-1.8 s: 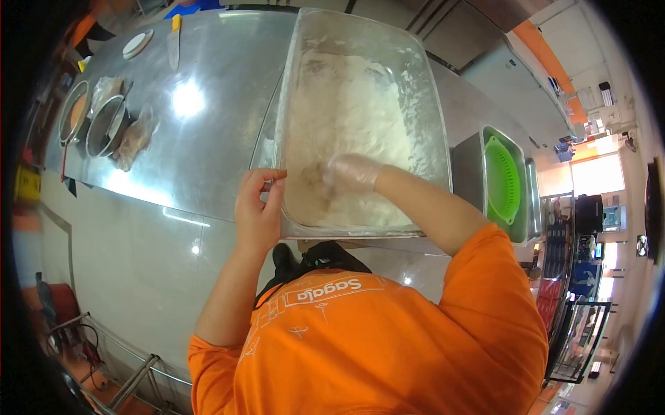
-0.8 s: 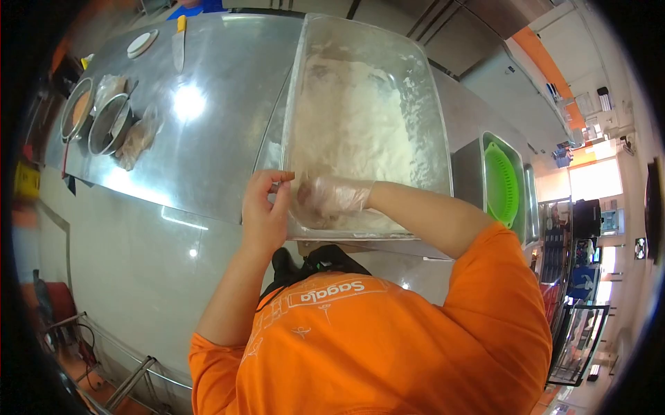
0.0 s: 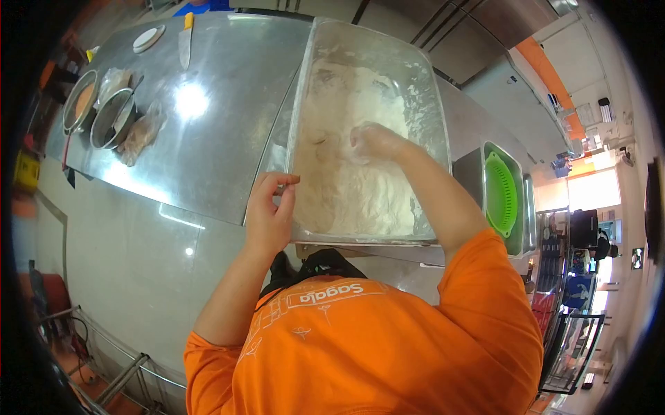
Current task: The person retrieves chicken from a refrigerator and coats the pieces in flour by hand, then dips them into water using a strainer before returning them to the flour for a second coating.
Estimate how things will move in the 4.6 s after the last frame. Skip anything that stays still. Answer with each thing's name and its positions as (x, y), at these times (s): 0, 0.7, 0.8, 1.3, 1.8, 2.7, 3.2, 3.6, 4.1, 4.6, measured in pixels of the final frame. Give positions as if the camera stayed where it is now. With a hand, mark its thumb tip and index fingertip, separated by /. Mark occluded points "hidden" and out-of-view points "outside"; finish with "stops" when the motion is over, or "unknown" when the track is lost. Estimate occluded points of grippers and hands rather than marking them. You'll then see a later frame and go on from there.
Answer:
floured chicken piece: (356, 151) (419, 134) (422, 132) (517, 130) hidden hidden hidden hidden hidden hidden
floured chicken piece: hidden hidden hidden hidden hidden (352, 144) (401, 118) (435, 129) (515, 149) hidden
right hand: (356, 149)/(357, 144) (414, 138)/(417, 134) (416, 139)/(420, 136) (527, 137)/(526, 141) (516, 162)/(517, 163) (351, 149)/(351, 145) (410, 121)/(405, 117) (426, 127)/(437, 126) (519, 152)/(517, 159) (503, 163)/(506, 158)

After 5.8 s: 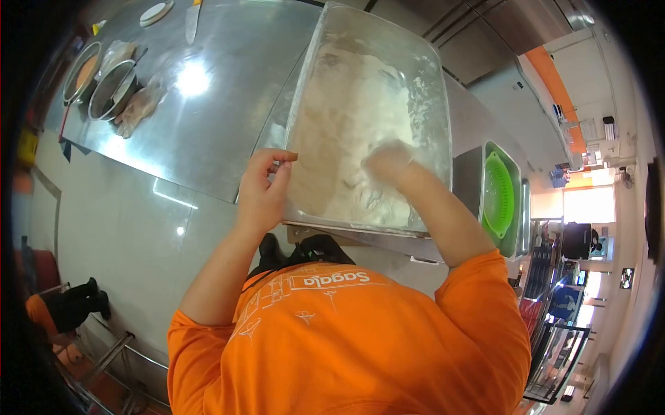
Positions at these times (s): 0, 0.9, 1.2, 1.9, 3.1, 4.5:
floured chicken piece: (374, 171) (421, 141) (434, 138) (440, 149) hidden hidden
right hand: (373, 178)/(368, 171) (414, 131)/(412, 134) (429, 131)/(429, 130) (438, 133)/(437, 135) (524, 222)/(517, 231) (514, 222)/(512, 220)

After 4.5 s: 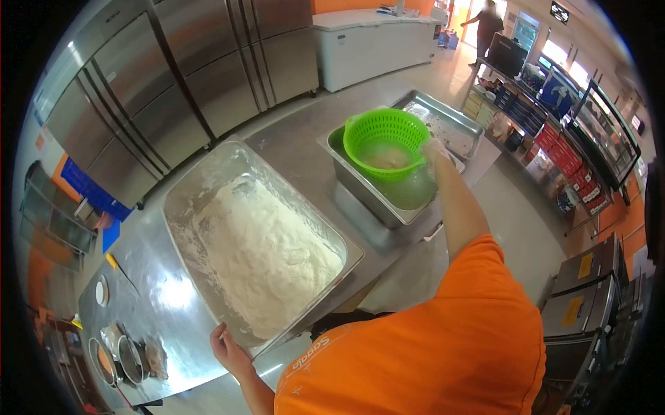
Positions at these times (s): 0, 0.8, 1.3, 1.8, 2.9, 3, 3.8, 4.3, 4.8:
green plastic strainer: (387, 142) (396, 120) (398, 119) (392, 120) (248, 205) (257, 192) (358, 177) stops
bunch of chicken pieces: (386, 159) (392, 140) (390, 141) (382, 139) (269, 273) (266, 296) (266, 296) (259, 299) (260, 288)
left hand: (226, 331)/(224, 325) (224, 332)/(224, 325) (225, 333)/(225, 327) (225, 332)/(225, 326) (225, 332)/(219, 327) (226, 332)/(219, 327) (240, 343)/(222, 333) outside (301, 414)/outside
right hand: (422, 149)/(421, 148) (430, 142)/(426, 141) (429, 140)/(429, 136) (428, 138)/(429, 135) (302, 219)/(298, 215) (308, 190)/(311, 181) (290, 258)/(294, 238) (267, 330)/(268, 321) (257, 304)/(258, 288)

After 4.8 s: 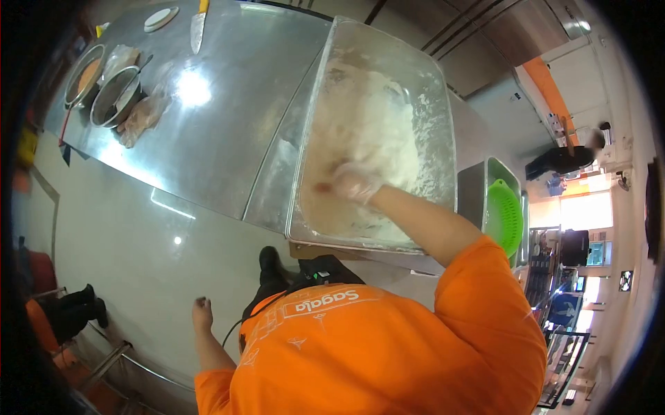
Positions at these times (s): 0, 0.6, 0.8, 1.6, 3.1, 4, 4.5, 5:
left hand: (208, 301)/(204, 298) (214, 317)/(209, 316) (210, 311)/(205, 310) (216, 311)/(212, 309) (220, 313)/(216, 311) (218, 319)/(213, 317) (219, 304)/(214, 302) (219, 312)/(214, 311)
right hand: (324, 187)/(334, 175) (319, 219)/(315, 208) (361, 215)/(362, 207) (348, 233)/(346, 227) (319, 224)/(309, 189) (332, 199)/(328, 194) (321, 203)/(311, 172) (351, 199)/(346, 202)

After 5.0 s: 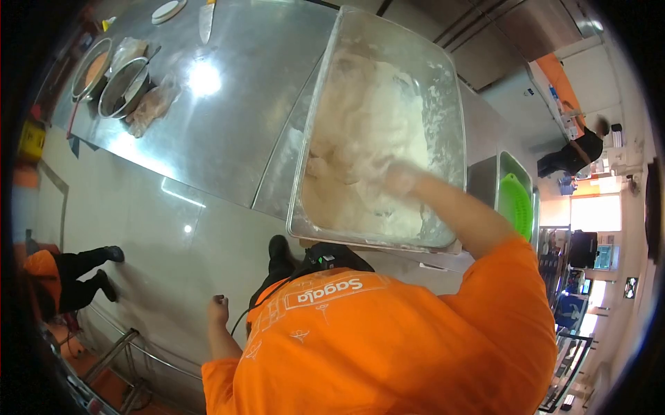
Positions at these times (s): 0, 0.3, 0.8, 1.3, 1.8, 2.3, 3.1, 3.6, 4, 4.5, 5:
bunch of chicken pieces: hidden hidden hidden hidden (356, 177) (347, 168) (360, 145) (350, 149) (358, 136) (370, 116) (360, 131)
left hand: (225, 299)/(220, 297) (224, 298)/(219, 296) (224, 299)/(219, 297) (224, 291)/(219, 289) (221, 300)/(217, 298) (222, 288)/(217, 285) (221, 293)/(218, 290) (214, 292)/(210, 288) (241, 225)/(239, 207) (394, 199)/(378, 178) (388, 227)/(386, 212)
right hand: (358, 187)/(353, 191) (315, 200)/(320, 182) (332, 192)/(328, 167) (316, 182)/(315, 167) (351, 179)/(356, 177) (341, 182)/(340, 170) (348, 161)/(350, 148) (340, 167)/(336, 145) (328, 195)/(319, 164) (373, 122)/(368, 104) (389, 132)/(386, 113)

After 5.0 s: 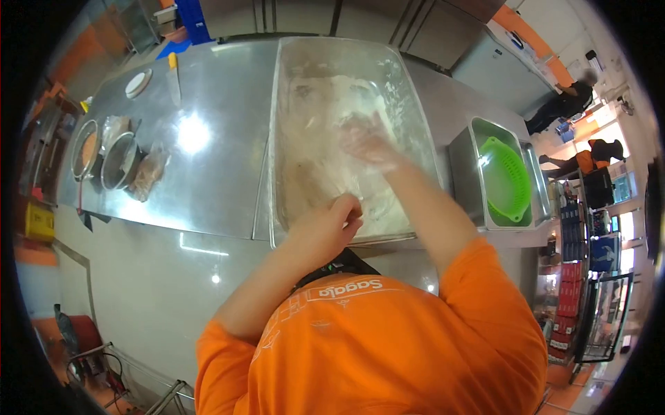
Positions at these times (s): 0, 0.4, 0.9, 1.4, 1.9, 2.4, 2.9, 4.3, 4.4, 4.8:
bunch of chicken pieces: (318, 147) (318, 158) (317, 170) (311, 166) (311, 160) (312, 155) (313, 149) hidden hidden hidden
left hand: (354, 222)/(347, 210) (212, 288)/(210, 287) (244, 324)/(242, 324) (247, 318)/(244, 318) (247, 325)/(243, 325) (242, 323)/(239, 323) (241, 319)/(238, 319) (247, 325)/(243, 325) stops
right hand: (348, 139)/(343, 123) (368, 216)/(373, 201) (314, 195)/(306, 182) (304, 171)/(301, 153) (324, 206)/(310, 193) (300, 185)/(292, 156) (312, 168)/(307, 143) (298, 208)/(295, 200) (300, 204)/(298, 194) (307, 160)/(312, 155)

